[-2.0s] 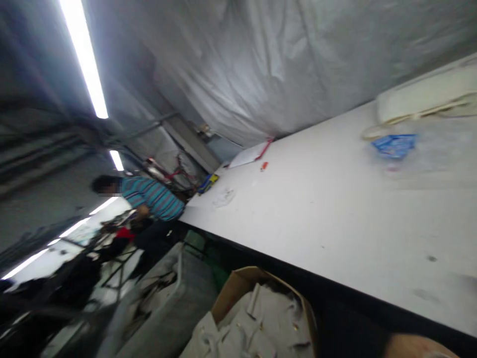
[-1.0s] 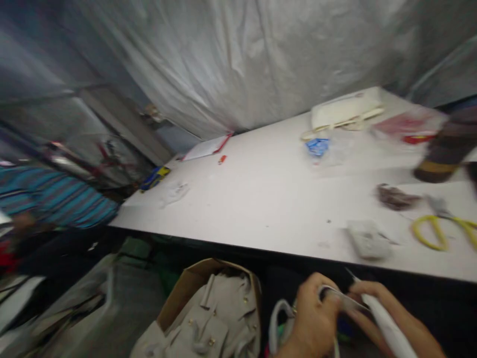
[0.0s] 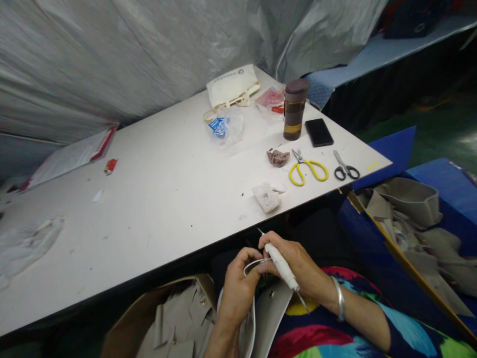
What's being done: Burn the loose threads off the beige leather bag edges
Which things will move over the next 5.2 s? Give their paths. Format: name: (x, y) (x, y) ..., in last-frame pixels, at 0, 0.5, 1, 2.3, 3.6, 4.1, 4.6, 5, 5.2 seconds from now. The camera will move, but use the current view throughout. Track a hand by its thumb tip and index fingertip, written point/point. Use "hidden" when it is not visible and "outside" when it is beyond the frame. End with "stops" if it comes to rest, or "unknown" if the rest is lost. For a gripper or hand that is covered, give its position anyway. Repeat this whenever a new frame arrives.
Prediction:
beige leather bag: (262, 316) (243, 339) (225, 320) outside (234, 346) (243, 343) (246, 340) (245, 333) (246, 332)
white wrapped thread burner pen: (282, 266) (265, 267) (258, 262) (304, 270) (265, 287) (262, 281) (265, 279) (269, 275) (267, 274)
right hand: (259, 266)/(262, 256) (258, 257)/(251, 255) (249, 255)/(243, 253) (269, 255)/(264, 246) (249, 279)/(238, 274) (255, 271)/(244, 269) (247, 271)/(246, 268) (249, 264)/(247, 263) (250, 262)/(246, 262)

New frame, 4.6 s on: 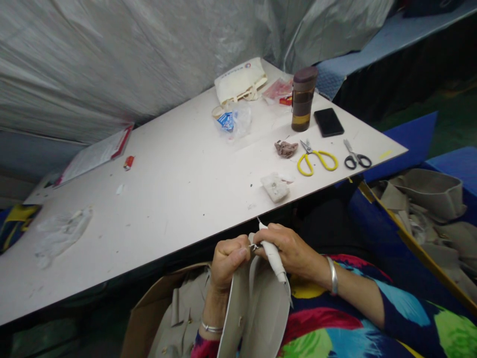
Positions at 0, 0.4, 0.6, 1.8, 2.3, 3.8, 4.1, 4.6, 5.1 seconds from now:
beige leather bag: (257, 306) (256, 302) (257, 302) (275, 262) (272, 260) (270, 273) (273, 275) (275, 274) (274, 264)
white wrapped thread burner pen: (274, 258) (278, 254) (276, 254) (314, 184) (299, 181) (306, 204) (305, 209) (302, 212) (309, 208)
left hand: (246, 249)/(236, 271) (259, 259)/(259, 233) (261, 246)/(262, 236) (282, 234)/(282, 238) (276, 233)/(277, 237) (280, 235)/(280, 238) (284, 236)/(284, 240) (283, 239)/(284, 243) (277, 235)/(278, 240)
right hand: (257, 251)/(256, 248) (259, 245)/(257, 243) (260, 244)/(256, 243) (291, 182)/(293, 184) (280, 182)/(284, 185) (285, 207)/(288, 215) (285, 212)/(288, 219) (282, 218)/(287, 225) (291, 208)/(291, 218)

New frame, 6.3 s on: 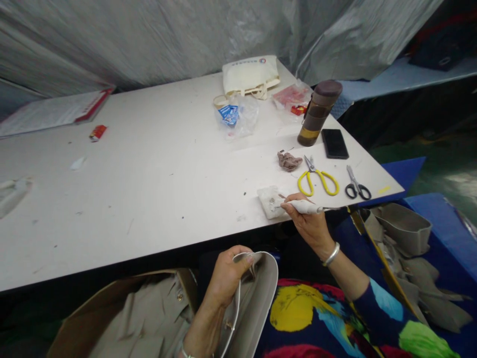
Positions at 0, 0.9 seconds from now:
white wrapped thread burner pen: (303, 207) (287, 238)
right hand: (284, 205)/(286, 206) (265, 242)/(268, 249)

